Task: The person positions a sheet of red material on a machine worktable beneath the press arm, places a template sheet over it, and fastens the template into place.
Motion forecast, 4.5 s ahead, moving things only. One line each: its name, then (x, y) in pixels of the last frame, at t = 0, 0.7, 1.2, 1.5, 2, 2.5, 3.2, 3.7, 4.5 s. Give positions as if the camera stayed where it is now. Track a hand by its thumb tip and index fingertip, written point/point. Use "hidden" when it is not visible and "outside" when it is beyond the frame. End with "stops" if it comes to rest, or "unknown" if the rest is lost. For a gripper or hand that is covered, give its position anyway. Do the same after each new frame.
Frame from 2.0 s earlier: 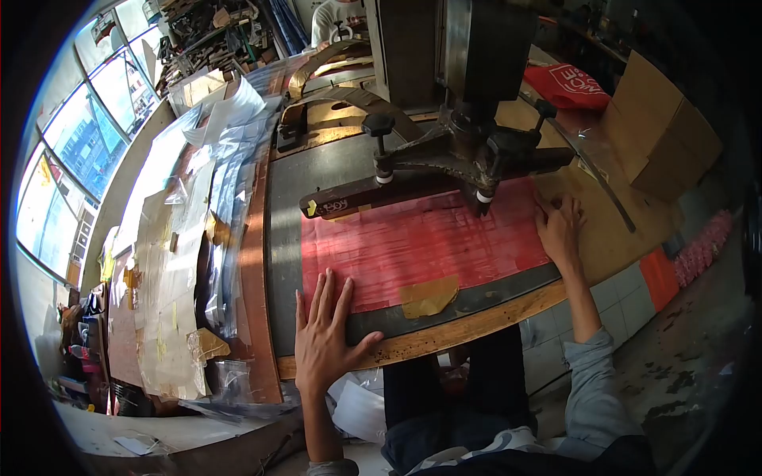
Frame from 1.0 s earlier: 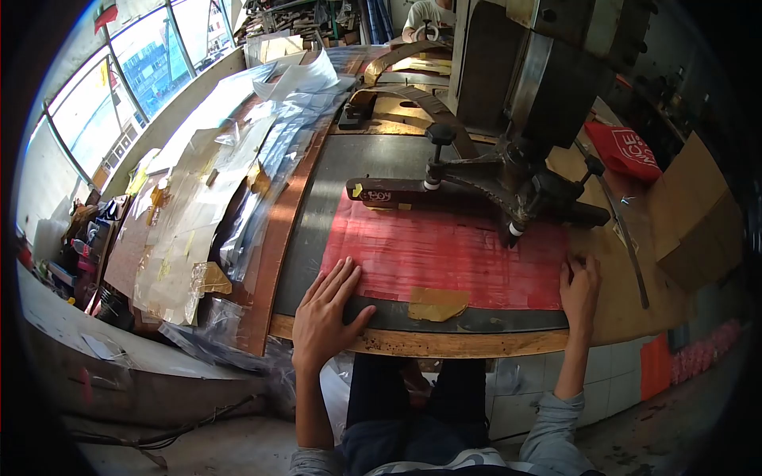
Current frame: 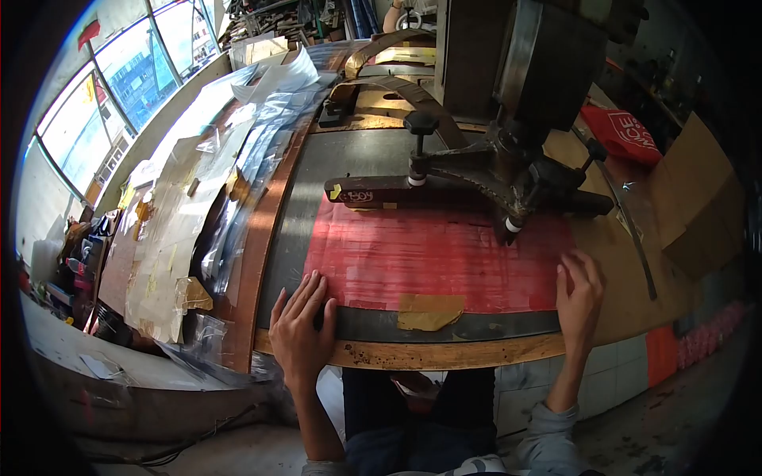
cream template sheet with tape patches: (174, 221) (174, 221) (174, 221) (174, 221) (174, 211) (269, 309) (294, 340) (376, 361) (471, 367)
small whitish rectangular block: (193, 187) (193, 187) (193, 187) (193, 187) (193, 186) (281, 240) (314, 300) (264, 359) hidden
left hand: (330, 300)/(323, 278) (327, 298)/(321, 282) (253, 350)/(240, 330) (169, 354)/(149, 321) (142, 319)/(132, 297) outside/(305, 475) (295, 341)/(295, 322) (225, 375)/(225, 359) (307, 402)/(316, 390)
right hand: (562, 269)/(567, 256) (362, 405)/(384, 334) (386, 358)/(400, 312) (399, 352)/(398, 330) (401, 349)/(398, 338) (355, 333)/(346, 297) (360, 423)/(361, 401) (436, 469)/(451, 447) (544, 454)/(538, 432)

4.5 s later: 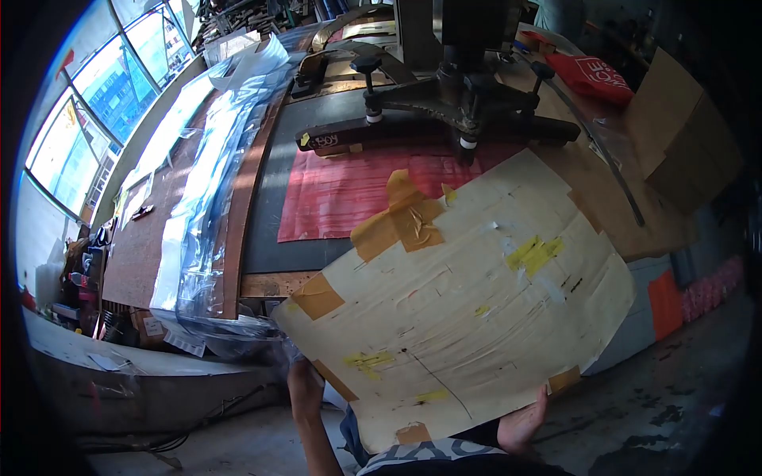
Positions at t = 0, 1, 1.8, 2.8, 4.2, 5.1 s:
cream template sheet with tape patches: (458, 303) (447, 277) (430, 262) (436, 257) stops
brown tape strip: (564, 381) (534, 365) (523, 350) (521, 343) stops
left hand: (302, 358)/(310, 345) (276, 234)/(263, 241) outside (304, 377)/(277, 346) (321, 385)/(306, 373) (318, 376)/(301, 365)
right hand: (547, 389)/(537, 367) (508, 371)/(468, 378) (502, 344)/(472, 344) (469, 424)/(444, 408) (581, 326)/(517, 321) (590, 329)/(540, 317)

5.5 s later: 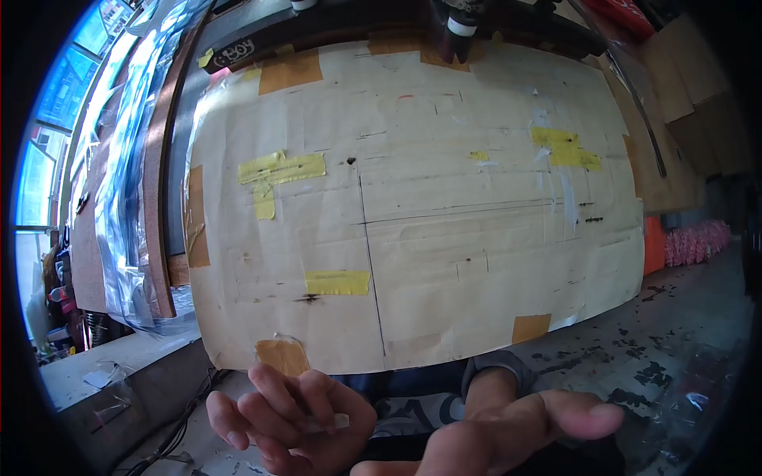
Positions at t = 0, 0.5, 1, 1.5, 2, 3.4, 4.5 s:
cream template sheet with tape patches: (414, 205) (414, 205) (414, 205) (414, 205) (414, 205) (417, 260) (403, 177)
brown tape strip: (531, 327) (531, 327) (531, 327) (531, 327) (531, 327) (533, 378) (527, 267)
left hand: (237, 413)/(221, 391) (255, 452)/(236, 438) (252, 452)/(229, 437) (257, 449)/(236, 437) (238, 469)/(223, 443) (177, 441)/(171, 411) (213, 356)/(210, 339)
right hand: (629, 432)/outside (589, 444)/outside (581, 436)/outside unknown

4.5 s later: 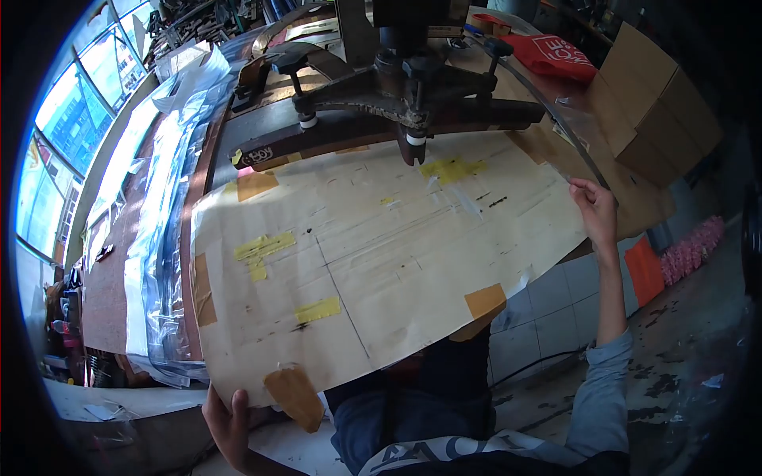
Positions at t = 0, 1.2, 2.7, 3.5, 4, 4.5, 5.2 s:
cream template sheet with tape patches: (381, 256) (383, 183) (384, 181) (385, 182) (385, 175) stops
brown tape strip: (482, 309) (474, 262) (457, 248) (460, 248) (458, 240) stops
left hand: (236, 388)/(232, 378) (232, 263)/(214, 239) (226, 243)/(216, 222) (228, 242)/(219, 223) stops
right hand: (572, 185)/(569, 182) (569, 171)/(569, 169) (561, 162)/(563, 161) (560, 160)/(562, 159) (536, 157)/(532, 137) (519, 161)/(519, 138) (516, 160)/(518, 147)

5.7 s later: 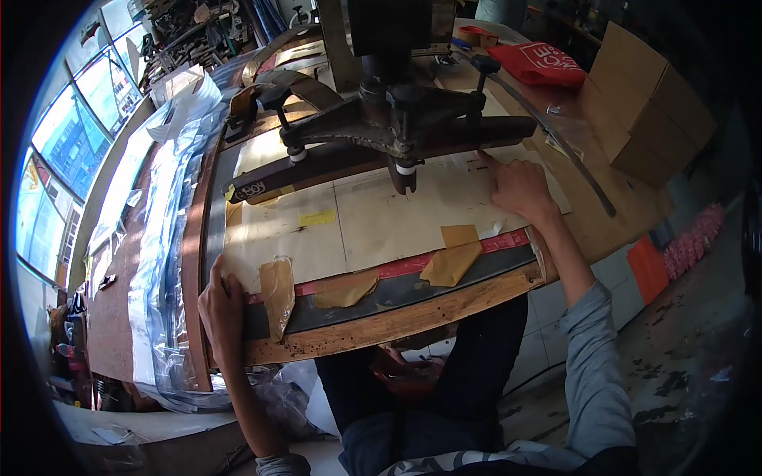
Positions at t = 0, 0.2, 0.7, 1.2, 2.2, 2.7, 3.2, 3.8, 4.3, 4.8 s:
small whitish rectangular block: hidden hidden hidden hidden hidden (389, 367) (217, 296) (211, 265) stops
left hand: (228, 276)/(221, 257) (228, 275)/(221, 257) (228, 277)/(222, 259) (214, 275)/(195, 265) (258, 288)/(256, 270) (383, 381)/(363, 324) (215, 299)/(201, 282) (388, 291)/(389, 268) (439, 257)/(460, 223) (437, 255)/(446, 234)
right hand: (500, 183)/(481, 148) (500, 185)/(480, 148) (580, 167)/(582, 169) (588, 222)/(593, 208) (532, 255)/(538, 230) (445, 359)/(443, 336) (460, 335)/(462, 319) (491, 297)/(496, 280) (435, 296)/(467, 296) (426, 281)/(456, 282)

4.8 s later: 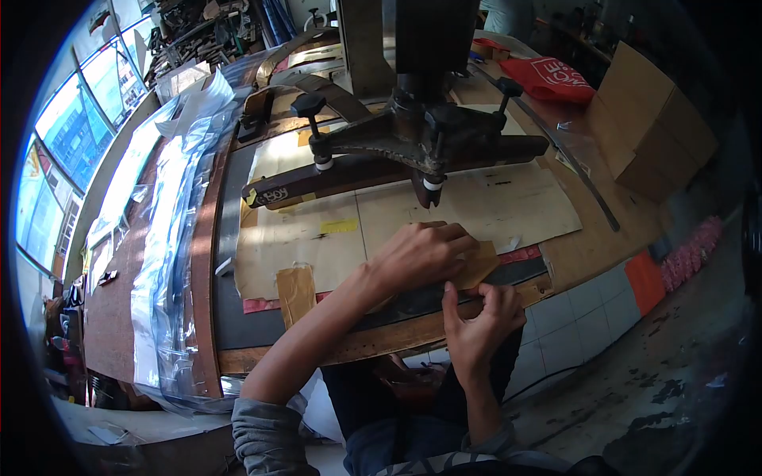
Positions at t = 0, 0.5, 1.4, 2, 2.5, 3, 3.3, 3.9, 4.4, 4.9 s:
brown tape strip: (479, 267) (479, 267) (484, 256) (489, 261) (499, 273) (493, 280) stops
left hand: (458, 266)/(467, 245) (459, 265)/(465, 252) (468, 260)/(464, 248) (468, 260)/(473, 245) (469, 266)/(487, 242) (468, 267)/(486, 239) (467, 263)/(485, 235) (470, 263)/(481, 235) (478, 268)/(479, 235) (477, 268)/(479, 233)
right hand: (447, 290)/(476, 292) (472, 291)/(483, 290) (504, 279)/(513, 267) (494, 270)/(496, 264) (521, 292)/(522, 294) (516, 307)/(516, 304) (512, 309)/(514, 300) (509, 313)/(511, 306) stops

